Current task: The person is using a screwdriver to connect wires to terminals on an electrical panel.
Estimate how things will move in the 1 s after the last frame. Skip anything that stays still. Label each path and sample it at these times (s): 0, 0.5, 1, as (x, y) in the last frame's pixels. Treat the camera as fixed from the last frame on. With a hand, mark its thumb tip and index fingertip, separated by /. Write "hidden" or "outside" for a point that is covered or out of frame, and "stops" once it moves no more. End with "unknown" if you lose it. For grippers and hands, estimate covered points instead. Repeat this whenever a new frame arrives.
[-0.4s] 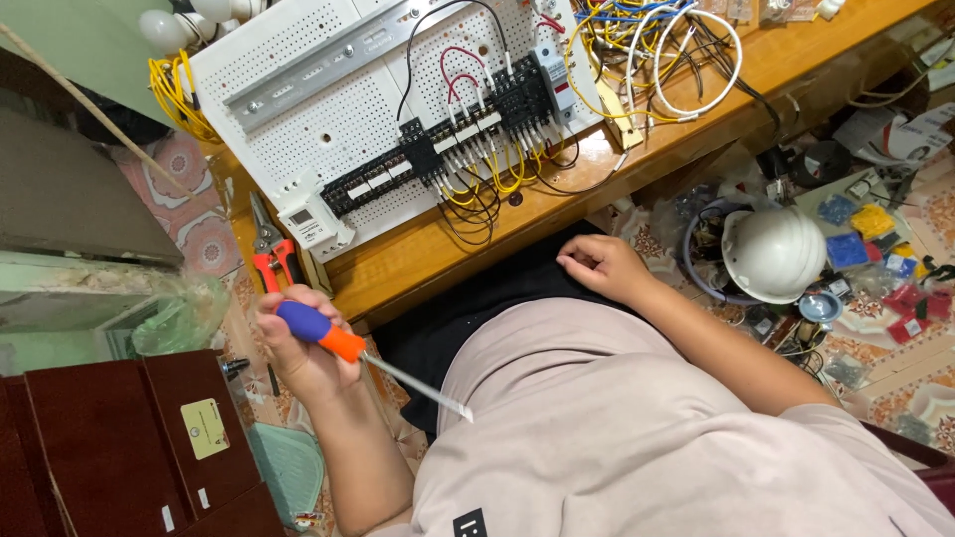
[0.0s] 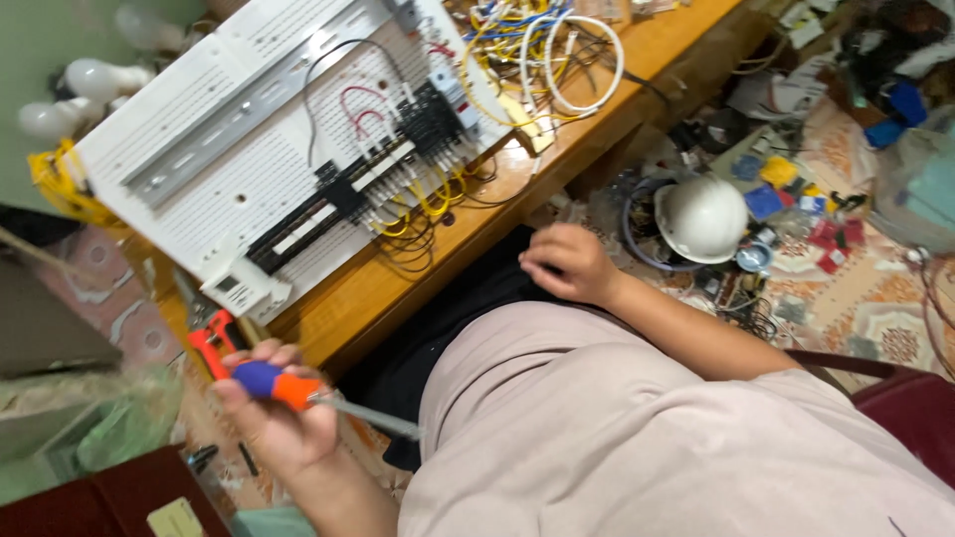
blue and orange screwdriver: (310, 395) (262, 401) (275, 384)
left hand: (224, 389)/(233, 365) (191, 390)/(194, 363) (205, 378)/(208, 353)
right hand: (527, 261)/(526, 257) (563, 109)/(554, 89) (532, 38)/(530, 32)

